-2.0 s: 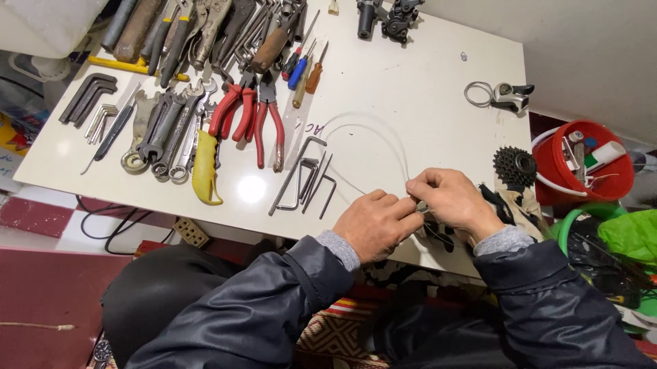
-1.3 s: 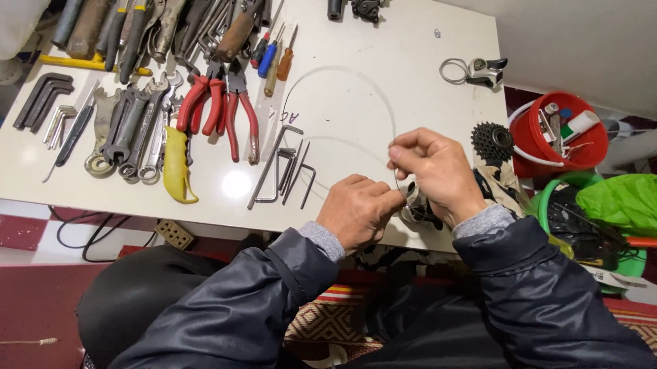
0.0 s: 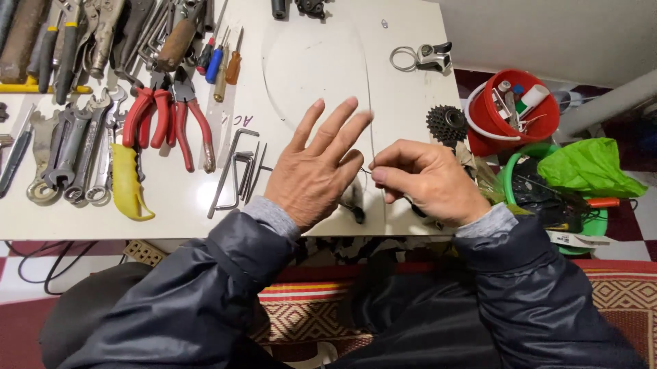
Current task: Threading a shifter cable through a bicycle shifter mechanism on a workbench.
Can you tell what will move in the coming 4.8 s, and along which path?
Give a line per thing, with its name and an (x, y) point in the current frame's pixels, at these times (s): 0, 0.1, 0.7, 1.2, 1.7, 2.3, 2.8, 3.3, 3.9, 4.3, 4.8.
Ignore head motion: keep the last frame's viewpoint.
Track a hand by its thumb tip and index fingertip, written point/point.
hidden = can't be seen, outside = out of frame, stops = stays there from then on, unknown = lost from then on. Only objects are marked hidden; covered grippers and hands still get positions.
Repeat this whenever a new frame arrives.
silver and black bicycle shifter: (353, 199) (345, 204) (343, 207) (262, 91) (216, 96) (197, 86) (210, 82) (187, 73) (199, 78) (206, 78) (207, 74)
thin steel shifter cable: (368, 92) (361, 115) (332, 121) (258, 29) outside outside outside outside outside outside outside
black and beige patterned rag: (472, 174) (472, 174) (472, 174) (426, 178) (309, 179) (316, 107) (321, 90) (331, 199) (290, 80) (277, 62) (334, 73)
left hand: (352, 158)/(349, 163) (357, 163)/(354, 164) (358, 170)/(353, 166) (217, 6)/(218, 28) (138, 11)/(155, 24) (133, 16)/(140, 22) (134, 19)/(137, 18) (130, 14)/(132, 10) (142, 24)/(140, 17) (154, 28)/(155, 20) (165, 28)/(165, 18)
right hand: (375, 172)/(369, 165) (375, 175)/(368, 169) (378, 181)/(372, 174) (432, 195)/(430, 161) (327, 201)/(306, 162) (327, 125)/(323, 92) (329, 106)/(323, 78) (348, 219)/(323, 189) (303, 81)/(307, 54) (283, 78)/(271, 55) (352, 82)/(342, 52)

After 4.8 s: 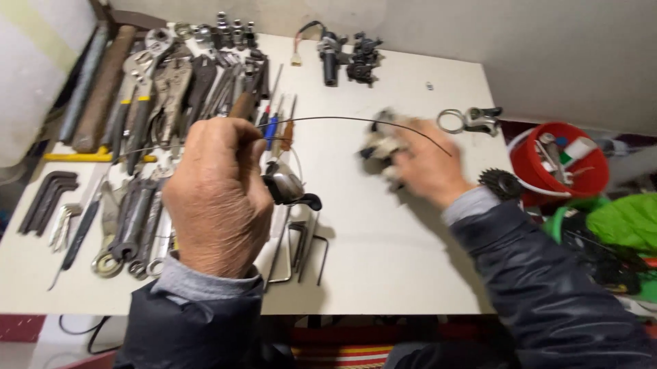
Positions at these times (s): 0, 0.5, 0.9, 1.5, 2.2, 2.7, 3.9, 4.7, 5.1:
silver and black bicycle shifter: (287, 188) (296, 193) (325, 195) (345, 197) (396, 237) (398, 241) (390, 241) (390, 242) (389, 250)
thin steel shifter cable: (287, 120) (314, 121) (341, 133) (364, 140) (426, 195) (395, 163) (402, 215) (394, 157) (431, 225)
black and beige patterned rag: (388, 151) (450, 141) (432, 245) (514, 217) (569, 259) stops
left hand: (251, 146)/(254, 140) (258, 150)/(262, 146) (299, 148)/(303, 149) (326, 156)/(331, 153) (407, 207)/(410, 201) (413, 215)/(406, 217) (375, 216)/(383, 210) (377, 218)/(388, 210) (368, 215)/(382, 211)
right hand: (403, 156)/(394, 128) (455, 146)/(457, 119) (441, 249)/(428, 218) (529, 222)/(535, 192) (522, 230)/(489, 209) (434, 247)/(433, 211) (445, 222)/(440, 218) (446, 252)/(445, 231) (486, 235)/(477, 226)

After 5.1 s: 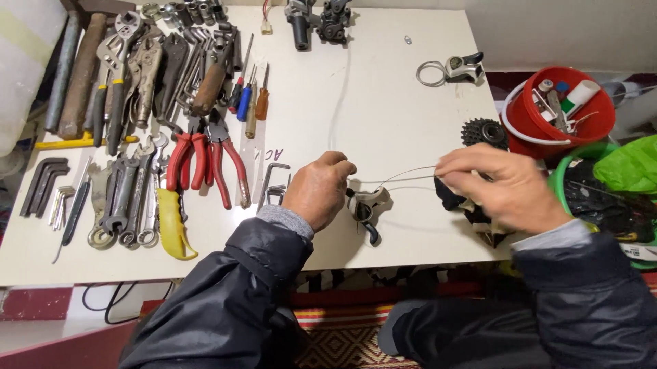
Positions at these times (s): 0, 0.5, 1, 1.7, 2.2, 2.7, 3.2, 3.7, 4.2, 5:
silver and black bicycle shifter: (369, 207) (369, 207) (369, 207) (369, 207) (369, 207) (369, 207) (365, 204) (366, 207) (367, 157) (361, 160)
thin steel shifter cable: (395, 179) (345, 126) (407, 173) (380, 171) (388, 178) (418, 170) (419, 171) (387, 172) (412, 120) (394, 179)
left hand: (337, 177)/(351, 172) (346, 180)/(362, 175) (338, 183)/(353, 174) (338, 182)/(358, 172) (330, 189)/(353, 174) (325, 189)/(345, 174) (376, 233)/(351, 195) (370, 243)/(363, 189) (353, 144)/(373, 142) (355, 147)/(371, 160)
right hand: (444, 182)/(435, 174) (387, 211)/(383, 172) (499, 164)/(486, 153) (531, 163)/(535, 120) (439, 170)/(420, 169) (651, 133)/(627, 130) (488, 139)/(476, 115) (434, 180)/(408, 179) (410, 187)/(411, 167) (415, 184)/(406, 180)

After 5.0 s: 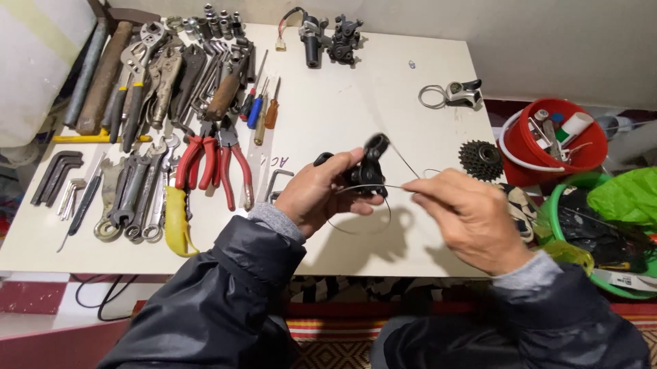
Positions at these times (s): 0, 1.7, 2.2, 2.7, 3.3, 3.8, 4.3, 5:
silver and black bicycle shifter: (364, 169) (317, 134) (377, 169) (401, 194) (401, 182) (386, 163) (385, 165) (380, 162)
thin steel shifter cable: (395, 187) hidden (397, 280) (373, 281) (398, 283) (419, 256) (421, 253) (429, 251)
left hand: (360, 154)/(374, 168) (279, 106)/(322, 108) (398, 188)/(394, 142) (425, 224)/(424, 191) (392, 173)/(417, 169) (371, 159)/(389, 142) (373, 158)/(389, 144) (372, 158)/(384, 143)

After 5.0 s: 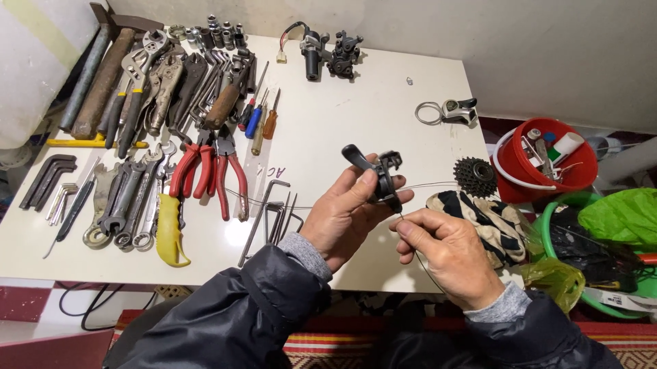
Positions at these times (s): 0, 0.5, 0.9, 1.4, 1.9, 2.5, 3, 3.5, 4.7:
silver and black bicycle shifter: (378, 177) (375, 172) (384, 178) (381, 173) (377, 171) (372, 173) (371, 172) (380, 178) (397, 183)
thin steel shifter cable: (424, 269) (429, 270) (421, 257) (421, 252) (403, 213) (405, 217) (407, 215) (413, 249) (454, 136)
left hand: (370, 174)/(381, 159) (364, 167)/(377, 159) (372, 173)/(384, 162) (370, 171)/(381, 165) (365, 162)/(380, 166) (359, 162)/(376, 168) (357, 161)/(374, 166) (385, 175)/(384, 162) (395, 169)/(407, 156)
right hand: (399, 225)/(390, 231) (404, 236)/(393, 252) (401, 223)/(387, 234) (400, 221)/(388, 232) (408, 225)/(392, 234) (410, 230)/(399, 241) (425, 237)/(407, 233) (430, 206)/(428, 182) (488, 93)/(485, 106)

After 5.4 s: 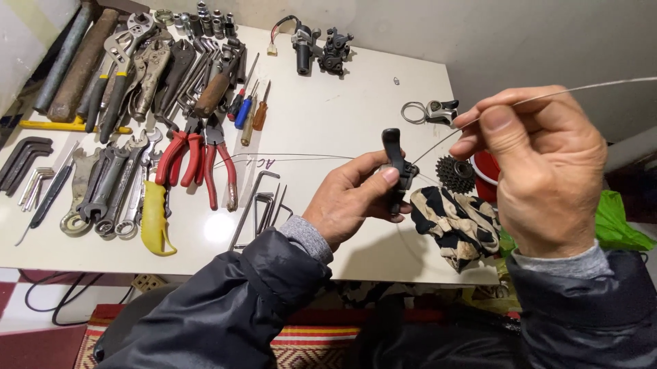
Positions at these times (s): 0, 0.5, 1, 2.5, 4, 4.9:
silver and black bicycle shifter: (398, 172) (403, 179) (394, 175) (404, 190) (387, 180) (369, 159)
thin steel shifter cable: (452, 133) (426, 166) (414, 172) (396, 266) (364, 278) (434, 162)
left hand: (395, 173)/(406, 157) (396, 171)/(401, 149) (390, 166)/(394, 159) (404, 183)/(400, 178) (396, 173)/(381, 167) (391, 165)/(352, 141)
right hand: (487, 105)/(483, 110) (435, 154)/(433, 150) (424, 170)/(421, 164) (412, 142)/(409, 146) (408, 179)/(402, 153) (485, 145)/(480, 157)

